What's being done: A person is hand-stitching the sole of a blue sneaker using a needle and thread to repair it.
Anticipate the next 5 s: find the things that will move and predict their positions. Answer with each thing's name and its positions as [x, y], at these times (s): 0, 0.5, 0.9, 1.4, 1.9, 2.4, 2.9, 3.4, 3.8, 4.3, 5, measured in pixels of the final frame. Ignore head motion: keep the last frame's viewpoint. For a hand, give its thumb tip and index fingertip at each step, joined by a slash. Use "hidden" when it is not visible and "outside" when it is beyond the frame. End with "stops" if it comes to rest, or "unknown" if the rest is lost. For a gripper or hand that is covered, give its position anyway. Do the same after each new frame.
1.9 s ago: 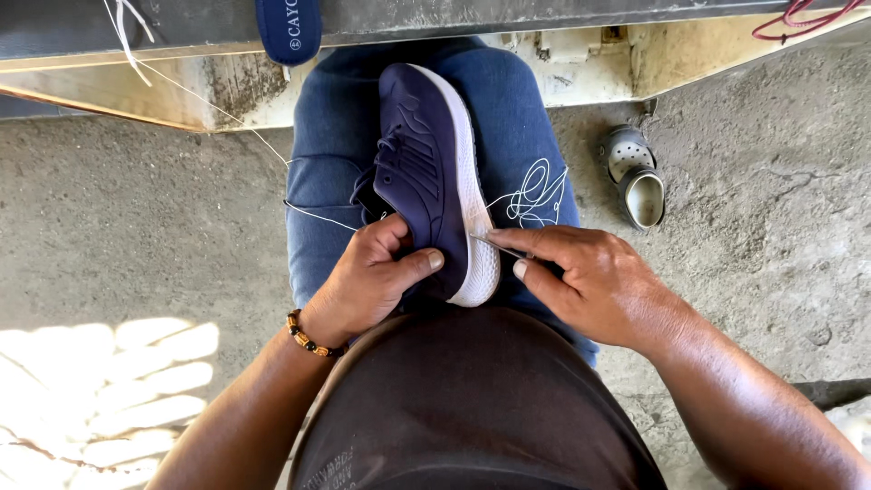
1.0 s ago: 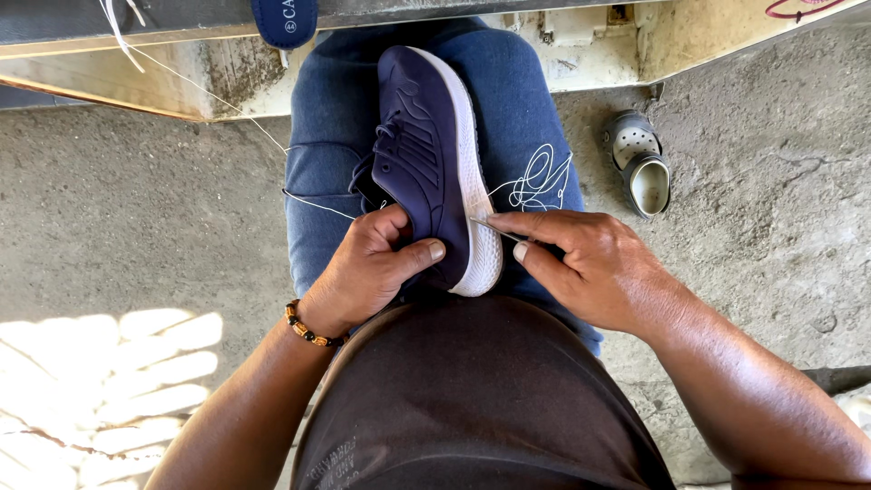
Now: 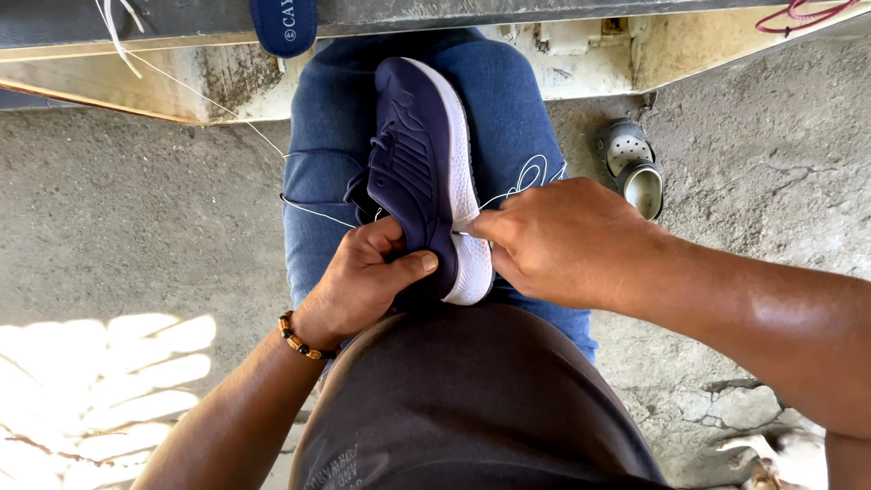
stitching awl needle: [472, 234] [464, 235] [476, 231] [490, 225] [501, 225] [500, 223] [506, 224] [581, 230] [514, 223] [514, 223] [514, 242]
white stitching thread: [531, 174] [531, 174] [531, 174] [376, 252] [355, 265] [375, 401] [542, 185] [545, 200] [553, 195] [541, 193] [552, 197]
left hand: [439, 259]/[431, 258] [434, 260]/[424, 260] [436, 262]/[428, 260] [347, 253]/[308, 260] [357, 252]/[329, 242] [372, 299]/[387, 310] [429, 241]/[453, 223] [433, 239]/[443, 212] [265, 209]/[272, 184] [397, 252]/[414, 225] [419, 256]/[405, 251]
right hand: [496, 249]/[496, 250] [488, 249]/[492, 244] [479, 244]/[484, 238] [503, 236]/[508, 223] [504, 237]/[501, 220] [504, 230]/[501, 216] [494, 239]/[500, 219] [586, 259]/[577, 273] [474, 268]/[514, 239] [538, 228]/[518, 217] [521, 248]/[512, 235]

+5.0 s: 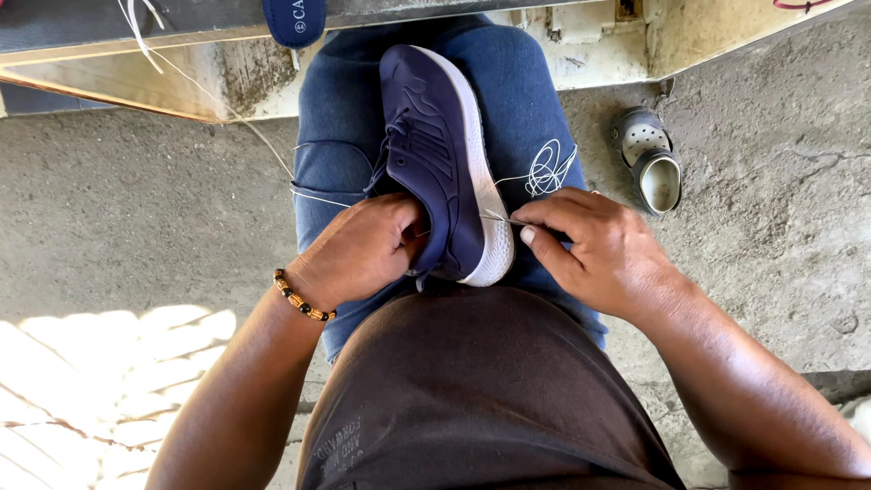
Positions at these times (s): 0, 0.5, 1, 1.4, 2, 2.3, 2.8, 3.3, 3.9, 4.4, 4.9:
stitching awl needle: [517, 223] [503, 229] [518, 227] [514, 218] [523, 226] [519, 226] [516, 225] [515, 223] [514, 222] [525, 216] [545, 212]
left hand: [425, 240]/[412, 235] [415, 246]/[412, 244] [427, 234]/[419, 232] [426, 233]/[417, 232] [426, 234]/[418, 232] [426, 235]/[417, 231] [429, 233]/[420, 229] [428, 230]/[421, 225] [427, 230]/[417, 228] [431, 238]/[432, 232] [432, 236]/[420, 235]
right hand: [524, 229]/[515, 217] [517, 243]/[502, 230] [531, 232]/[521, 224] [525, 226]/[512, 216] [536, 230]/[521, 225] [530, 231]/[516, 226] [526, 233]/[513, 223] [524, 232]/[512, 222] [525, 231]/[512, 221] [533, 224]/[521, 218] [553, 228]/[543, 203]

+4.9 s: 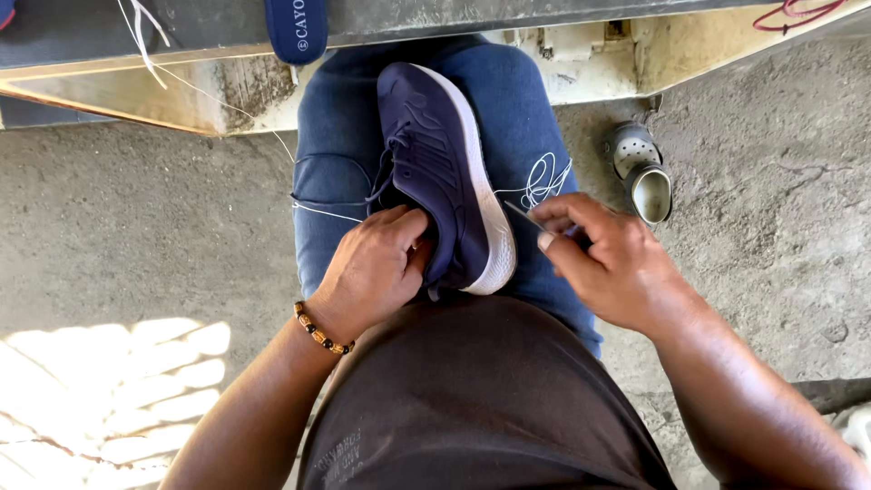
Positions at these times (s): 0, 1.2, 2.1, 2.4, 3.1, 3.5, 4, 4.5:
stitching awl needle: [539, 223] [524, 235] [530, 237] [534, 236] [531, 235] stops
right hand: [547, 238]/[537, 214] [532, 244]/[521, 234] [512, 254]/[524, 244] [511, 255]/[528, 245] [509, 255]/[515, 240] stops

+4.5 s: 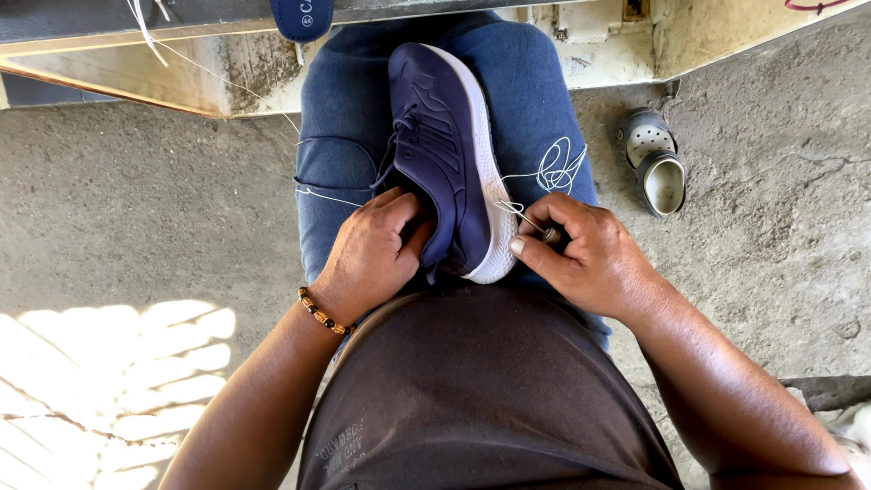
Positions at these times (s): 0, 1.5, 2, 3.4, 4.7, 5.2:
blue sneaker with white sole: [448, 162] [448, 162] [446, 162] [446, 164] [446, 230] [446, 230]
stitching awl needle: [538, 226] [535, 214] [526, 217] [528, 205] [588, 204] [610, 140]
white stitching thread: [555, 167] [555, 166] [556, 167] [548, 172] [551, 201] [545, 113]
left hand: [433, 225]/[423, 223] [429, 221]/[410, 227] [428, 219]/[407, 230] [401, 224]/[387, 236] [563, 86]/[538, 113] [519, 52]/[513, 27]
right hand: [518, 241]/[522, 230] [531, 222]/[528, 212] [510, 233]/[513, 227] [550, 208]/[531, 199] [568, 225]/[591, 143] [544, 158]/[555, 196]

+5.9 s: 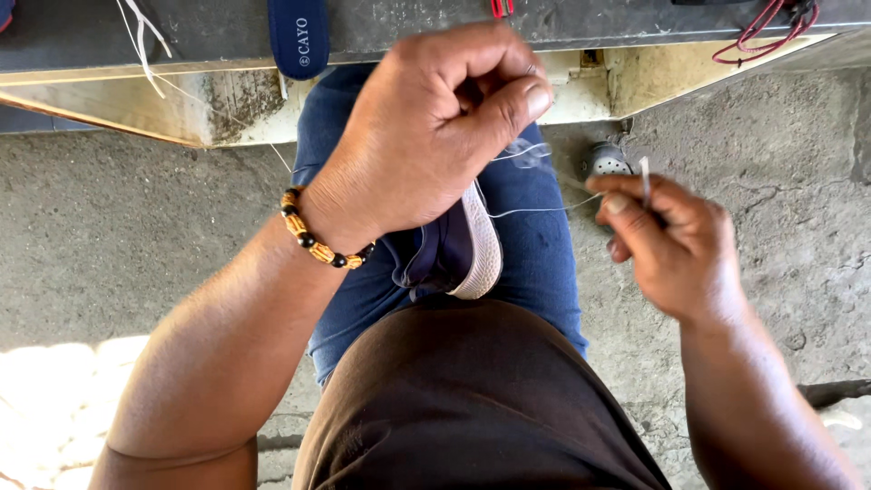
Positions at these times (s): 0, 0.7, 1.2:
stitching awl needle: [646, 193] [596, 250] [554, 189]
white stitching thread: [528, 163] [514, 171] [519, 231]
left hand: [548, 86]/[523, 119] [476, 210]/[473, 204] [517, 127]/[536, 97]
right hand: [612, 202]/[595, 189] [592, 264]/[594, 242] [525, 209]/[515, 159]

